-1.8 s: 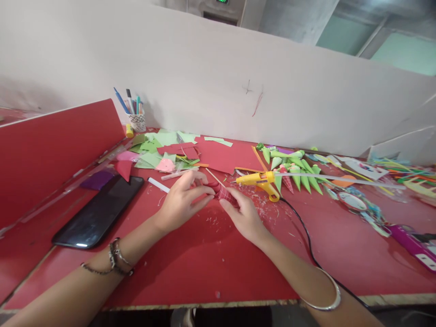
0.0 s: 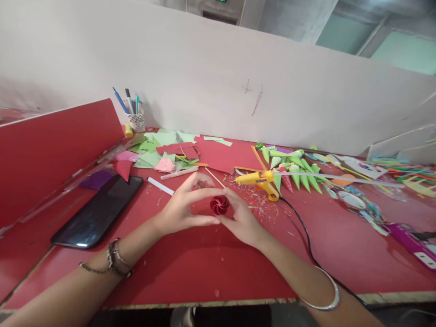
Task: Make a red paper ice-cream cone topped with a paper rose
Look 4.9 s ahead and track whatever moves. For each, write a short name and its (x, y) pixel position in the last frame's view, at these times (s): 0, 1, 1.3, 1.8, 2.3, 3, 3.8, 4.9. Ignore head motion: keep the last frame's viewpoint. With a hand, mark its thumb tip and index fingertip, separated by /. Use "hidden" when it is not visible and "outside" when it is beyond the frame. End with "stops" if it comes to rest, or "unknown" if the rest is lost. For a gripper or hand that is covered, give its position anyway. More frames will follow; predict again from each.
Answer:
red paper cone with rose top: (219, 205) (223, 211) (222, 214) (223, 215) (223, 215) (217, 207) (212, 192) (199, 195)
left hand: (220, 222)/(227, 194) (216, 214)/(227, 200) (214, 206)/(224, 203) (215, 208)/(225, 205) (216, 208)/(225, 205) (223, 216)/(226, 203) (222, 201)/(221, 202) (210, 193)/(209, 198)
right hand: (213, 214)/(210, 204) (215, 216)/(212, 210) (215, 217)/(210, 209) (217, 220)/(214, 217) (218, 220)/(215, 216) (214, 214)/(208, 205) (208, 216)/(211, 228) (209, 225)/(204, 244)

